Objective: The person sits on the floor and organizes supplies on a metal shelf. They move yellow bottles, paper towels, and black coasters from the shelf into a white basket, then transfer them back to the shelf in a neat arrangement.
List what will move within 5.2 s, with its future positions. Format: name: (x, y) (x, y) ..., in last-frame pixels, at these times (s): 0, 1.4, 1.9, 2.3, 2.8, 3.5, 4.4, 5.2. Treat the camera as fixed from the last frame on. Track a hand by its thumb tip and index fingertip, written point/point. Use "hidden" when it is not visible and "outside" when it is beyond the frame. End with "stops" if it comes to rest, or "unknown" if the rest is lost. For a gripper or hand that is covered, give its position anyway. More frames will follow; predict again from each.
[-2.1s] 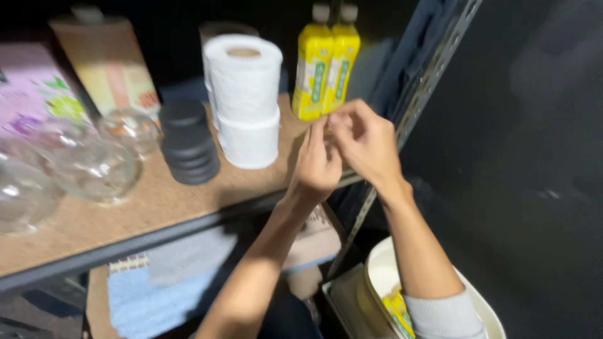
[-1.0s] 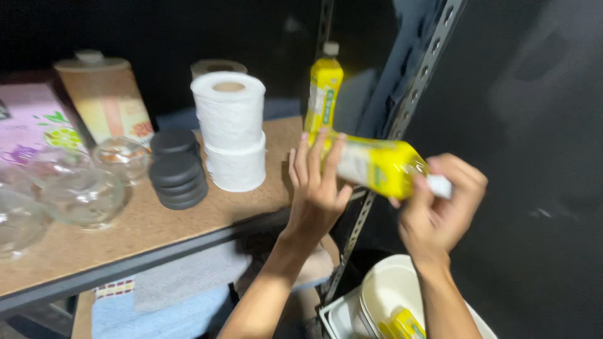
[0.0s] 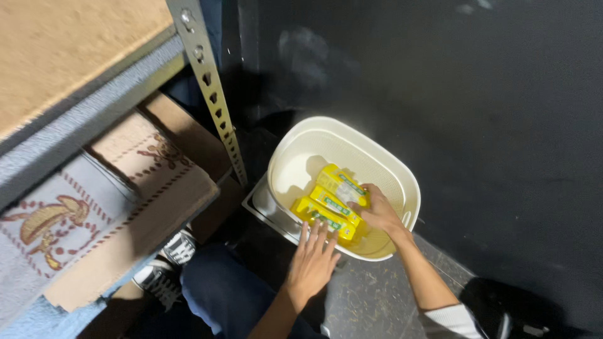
yellow bottle with white cap: (345, 186) (321, 185) (340, 185) (340, 185) (340, 185) (340, 185) (340, 185) hidden
yellow bottle with white cap: hidden hidden hidden hidden hidden hidden (357, 259) (344, 170)
left hand: (344, 258)/(341, 234) (295, 252)/(307, 232) (202, 175)/(207, 143) (34, 9)/outside (85, 50)/outside (72, 33)/outside (349, 249)/(357, 244) (313, 244)/(333, 221)
right hand: (350, 209)/(360, 192) (340, 221)/(337, 191) (211, 145)/(193, 121) outside outside unknown

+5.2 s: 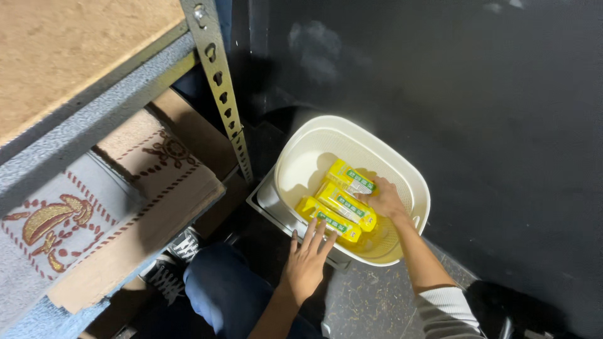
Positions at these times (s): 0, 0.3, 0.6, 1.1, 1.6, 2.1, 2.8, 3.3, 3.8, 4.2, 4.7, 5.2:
yellow bottle with white cap: (353, 180) (352, 184) (352, 183) (350, 216) stops
white toilet paper roll: hidden hidden hidden hidden hidden hidden (123, 272) (341, 185) (300, 180) (295, 186) (292, 187) (297, 198)
left hand: (317, 258)/(339, 234) (316, 261)/(337, 238) (317, 259)/(336, 237) (309, 274)/(323, 246) outside/(31, 322) unknown
right hand: (354, 200)/(363, 183) (356, 204)/(362, 188) (354, 201)/(360, 180) (301, 216)/(301, 200) (108, 230)/(106, 205) unknown

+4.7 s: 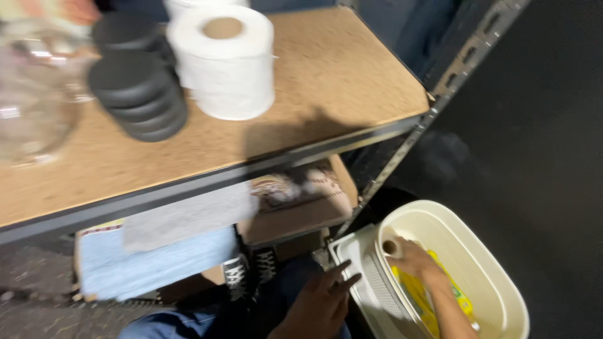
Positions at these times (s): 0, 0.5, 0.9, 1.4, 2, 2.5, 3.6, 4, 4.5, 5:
white toilet paper roll: (226, 64) (226, 64) (259, 62) (363, 204) (444, 246) (419, 243) (419, 247) stops
left hand: (347, 302)/(361, 282) (268, 162)/(243, 111) (270, 151)/(231, 96) (363, 239)/(337, 186) (402, 317)/(391, 272) outside/(403, 303) (345, 306)/(353, 297) (279, 174)/(298, 128) (256, 50)/outside (219, 53)/outside
right hand: (389, 265)/(390, 236) (286, 114)/(317, 43) (250, 84)/(281, 8) (351, 250)/(388, 171) (431, 264)/(462, 242) (405, 256)/(419, 232) (385, 279)/(386, 261) (302, 141)/(318, 145) outside outside

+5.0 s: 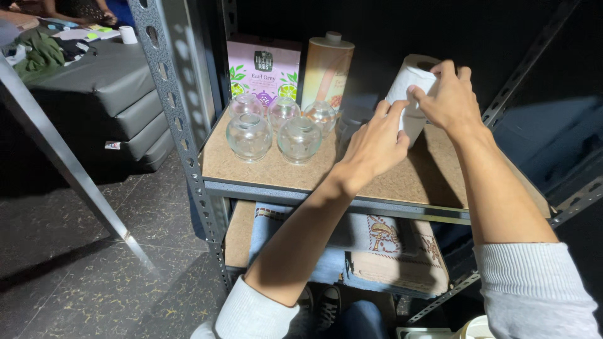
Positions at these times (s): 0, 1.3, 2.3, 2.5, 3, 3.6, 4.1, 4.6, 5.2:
white toilet paper roll: (413, 87) outside outside hidden hidden hidden outside stops
white toilet paper roll: (411, 130) (411, 130) (411, 130) (411, 130) (418, 128) (437, 137) outside outside outside
left hand: (404, 137)/(408, 107) outside outside outside (417, 191)/(425, 187) (408, 196)/(412, 172) outside/(476, 332) outside outside
right hand: (409, 90)/(433, 74) outside outside (483, 316)/(485, 318) (397, 129)/(423, 97) (411, 162)/(439, 148) outside outside outside

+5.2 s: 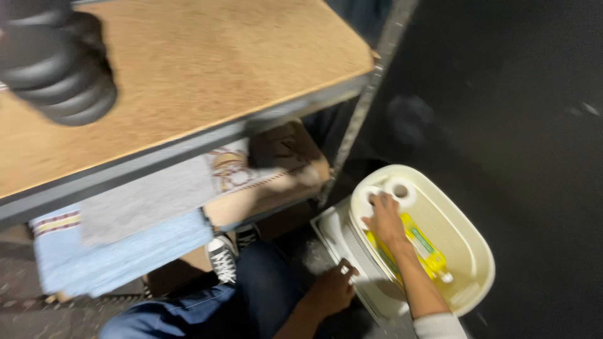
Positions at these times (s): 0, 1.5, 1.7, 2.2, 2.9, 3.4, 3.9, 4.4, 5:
round black coaster: (40, 55) (48, 43) (35, 45) (27, 36) (310, 216) (418, 233) (421, 218) (413, 216) hidden
left hand: (358, 290)/(363, 279) (67, 69)/(26, 46) (71, 70)/(36, 38) (65, 75)/(18, 33) (299, 225)/(300, 208) (372, 281)/(379, 261) (367, 299)/(379, 290) (368, 307)/(373, 304) (357, 298)/(365, 294)
right hand: (360, 224)/(367, 197) (81, 45)/(129, 45) (88, 40)/(130, 48) (89, 39)/(132, 33) (328, 214)/(325, 197) (413, 237)/(420, 236) (414, 220)/(416, 216) (417, 220)/(413, 220) (403, 223)/(405, 221)

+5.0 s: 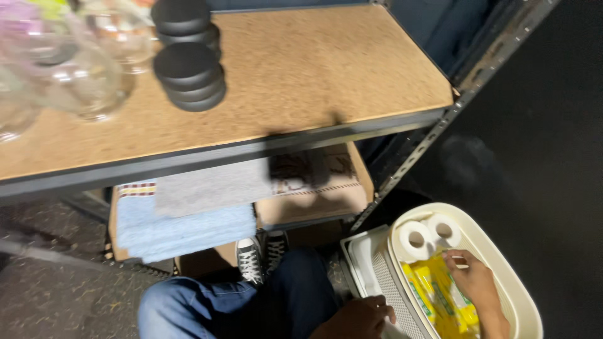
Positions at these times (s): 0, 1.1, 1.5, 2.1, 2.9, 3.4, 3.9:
round black coaster: (185, 63) (207, 54) (215, 52) (388, 230) (466, 259) (460, 263) (455, 257)
left hand: (385, 325)/(394, 324) (205, 91)/(178, 54) (213, 92)/(180, 59) (376, 248)/(371, 226) (386, 330)/(416, 318) (395, 334)/(412, 322) (399, 332)/(413, 326)
right hand: (446, 260)/(447, 259) (212, 55)/(235, 56) (232, 69)/(256, 41) (396, 248)/(399, 237) (463, 266)/(465, 256) (453, 270)/(456, 268) (453, 269)/(448, 266)

